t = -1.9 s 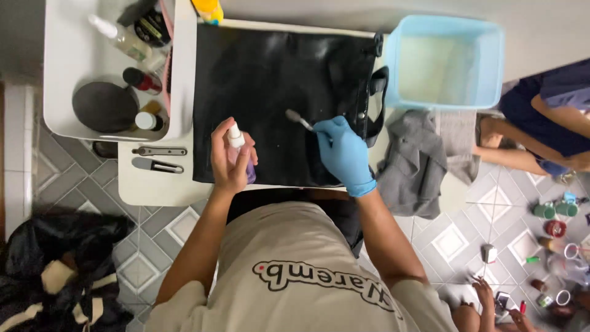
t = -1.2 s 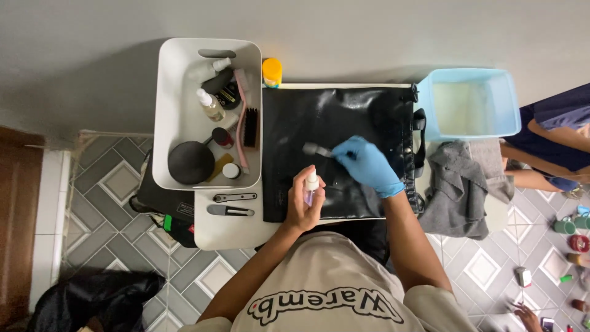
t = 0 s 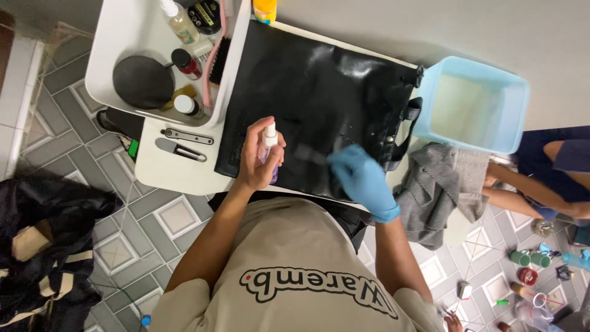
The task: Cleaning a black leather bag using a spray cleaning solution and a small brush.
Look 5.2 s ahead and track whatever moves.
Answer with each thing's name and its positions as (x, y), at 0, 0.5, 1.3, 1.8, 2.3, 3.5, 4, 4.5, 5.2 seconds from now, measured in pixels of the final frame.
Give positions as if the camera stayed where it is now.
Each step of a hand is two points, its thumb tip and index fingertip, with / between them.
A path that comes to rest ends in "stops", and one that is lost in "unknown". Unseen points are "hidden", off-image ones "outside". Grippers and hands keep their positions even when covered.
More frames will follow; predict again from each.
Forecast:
small purple spray bottle: (269, 148) (232, 148) (235, 148) (235, 146) (234, 146) (230, 153) (191, 138) (190, 141) (220, 164)
small clear toothbrush: (318, 158) (314, 116) (273, 100) (274, 53) (272, 37) (260, 105) (267, 90) (298, 87) (406, 127)
left hand: (277, 145)/(271, 118) (246, 149)/(238, 123) (247, 146)/(237, 123) (246, 146)/(236, 121) (246, 146)/(236, 122) (244, 152)/(229, 128) (208, 124)/(184, 114) (208, 126)/(185, 117) (235, 161)/(216, 140)
right hand: (336, 160)/(331, 155) (322, 140)/(317, 133) (292, 98)/(289, 93) (293, 68)/(287, 62) (288, 50)/(283, 43) (279, 101)/(274, 96) (285, 97)/(279, 92) (315, 104)/(315, 94) (381, 140)/(403, 144)

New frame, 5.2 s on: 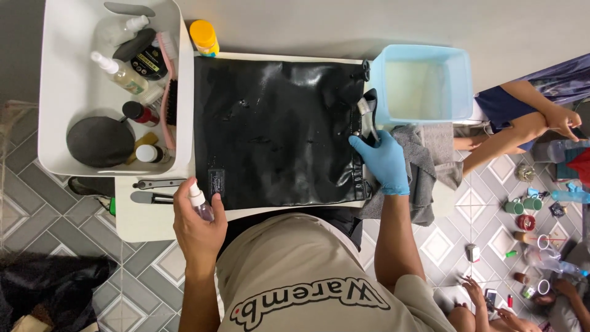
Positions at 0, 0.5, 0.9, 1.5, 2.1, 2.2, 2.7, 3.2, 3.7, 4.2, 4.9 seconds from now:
black leather bag: (281, 133) (278, 133) (280, 133) (318, 123) (311, 126) stops
small purple spray bottle: (200, 203) (199, 201) (198, 202) (230, 195) (227, 190) (227, 189) (237, 166) (242, 163) (211, 181) (214, 181) (219, 178)
small clear toothbrush: (368, 120) (375, 119) (377, 115) (418, 97) (289, 154) (271, 176) (285, 134) (300, 144) (263, 128) (258, 169) (257, 140)
left hand: (215, 196)/(191, 181) (218, 197)/(189, 180) (217, 199)/(190, 181) (246, 193)/(229, 172) (240, 188)/(226, 164) (239, 188)/(226, 164) (245, 169)/(240, 144) (249, 166)/(245, 144) (227, 176)/(209, 158) (229, 179)/(213, 159) (234, 178)/(221, 155)
right hand: (349, 138)/(371, 135) (345, 142)/(352, 146) (348, 144)/(355, 144) (395, 127)/(405, 128) (308, 165)/(298, 159) (292, 172)/(284, 167) (304, 143)/(300, 137) (319, 156)/(313, 147) (282, 144)/(275, 140) (273, 153)/(265, 151) (273, 129)/(267, 125)

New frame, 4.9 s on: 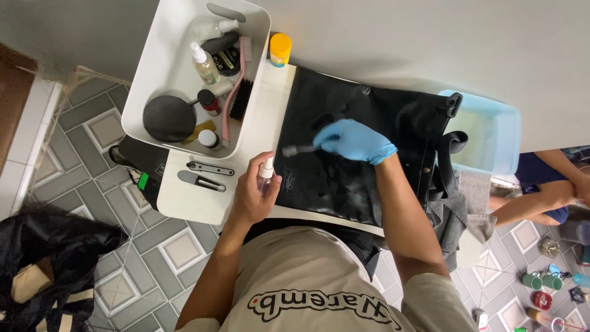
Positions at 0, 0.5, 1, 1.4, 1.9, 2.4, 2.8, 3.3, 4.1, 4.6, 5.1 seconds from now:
small purple spray bottle: (265, 175) (266, 173) (265, 174) (266, 173) (265, 174) (266, 174) (265, 173) (267, 173) (263, 177) (261, 180) (290, 182)
small clear toothbrush: (302, 149) (312, 120) (303, 123) (320, 86) (306, 114) (313, 73) (308, 84) (302, 125) (296, 140) (290, 166) (298, 169)
left hand: (279, 178)/(272, 155) (279, 177)/(273, 153) (278, 177)/(272, 153) (278, 177)/(273, 154) (279, 177)/(274, 153) (279, 178)/(275, 154) (278, 178)/(273, 154) (280, 178)/(276, 154) (277, 181)/(270, 157) (274, 181)/(266, 158) (318, 203)/(306, 156)
right hand: (320, 142)/(315, 138) (328, 126)/(322, 123) (324, 123)/(316, 118) (331, 101)/(327, 94) (324, 108)/(319, 107) (325, 82)/(321, 78) (318, 87)/(314, 82) (317, 118)/(314, 112) (309, 134)/(305, 130) (304, 171)/(302, 167) (318, 178)/(314, 174)

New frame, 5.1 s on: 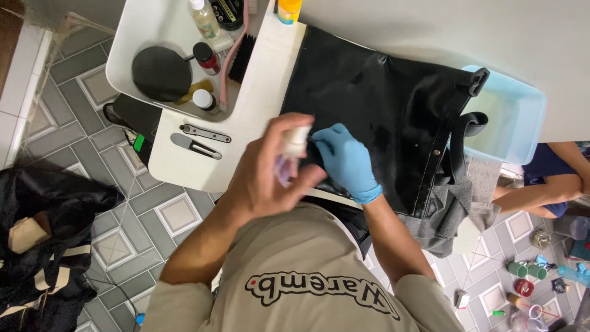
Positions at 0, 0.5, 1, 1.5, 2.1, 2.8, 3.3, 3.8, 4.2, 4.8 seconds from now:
small purple spray bottle: (290, 154) (284, 155) (280, 156) (284, 161) (269, 148) (258, 155) (256, 152) (255, 150) stops
small clear toothbrush: (300, 142) (309, 146) (315, 152) (317, 151) (313, 147) (298, 168) (309, 149) (313, 145) (307, 167) (300, 171)
left hand: (319, 180)/(310, 126) outside/(482, 249) (272, 169)/(290, 141) (274, 176)/(287, 156) (275, 147)/(279, 131) (270, 147)/(257, 146) (268, 143)/(258, 144) (269, 142)/(250, 132) (271, 142)/(257, 128) (271, 141)/(259, 127)
right hand: (320, 153)/(317, 148) (328, 157)/(319, 153) (331, 163)/(327, 159) (333, 161)/(329, 157) (325, 160)/(321, 157) (317, 165)/(314, 163) (324, 159)/(321, 157) (324, 158)/(322, 158) (323, 168)/(322, 167) (318, 168)/(316, 166)

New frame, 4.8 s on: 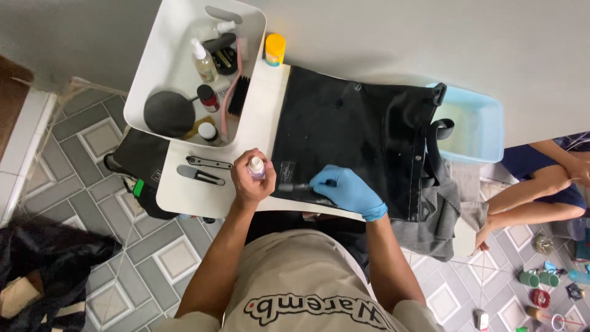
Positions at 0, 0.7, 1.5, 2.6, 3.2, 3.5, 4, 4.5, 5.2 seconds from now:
small clear toothbrush: (299, 187) (305, 161) (300, 171) (312, 171) (301, 179) (297, 177) (295, 150) (293, 146) (304, 139)
right hand: (315, 182)/(313, 181) (318, 171)/(319, 168) (314, 175)/(312, 172) (322, 171)/(322, 172) (318, 177)/(318, 177) (310, 172)/(309, 172) (310, 153)/(309, 152) (305, 154)/(304, 151) (317, 149)/(312, 144)

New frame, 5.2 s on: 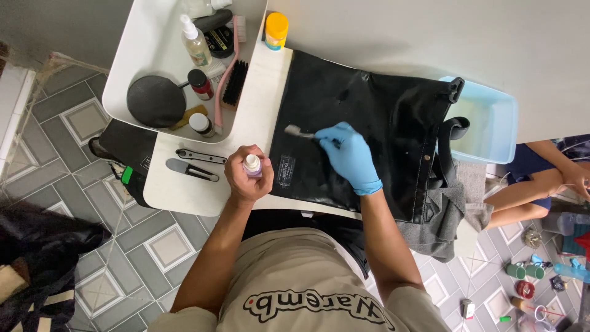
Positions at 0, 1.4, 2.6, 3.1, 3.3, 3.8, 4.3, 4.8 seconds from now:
small clear toothbrush: (305, 135) (329, 120) (337, 107) (354, 88) (362, 82) (329, 79) (309, 77) (305, 71)
right hand: (318, 145)/(313, 140) (337, 136)/(332, 131) (353, 125)/(351, 114) (358, 109)/(356, 96) (359, 102)/(358, 89) (338, 98)/(333, 85) (324, 92)/(318, 80) (322, 88)/(318, 75)

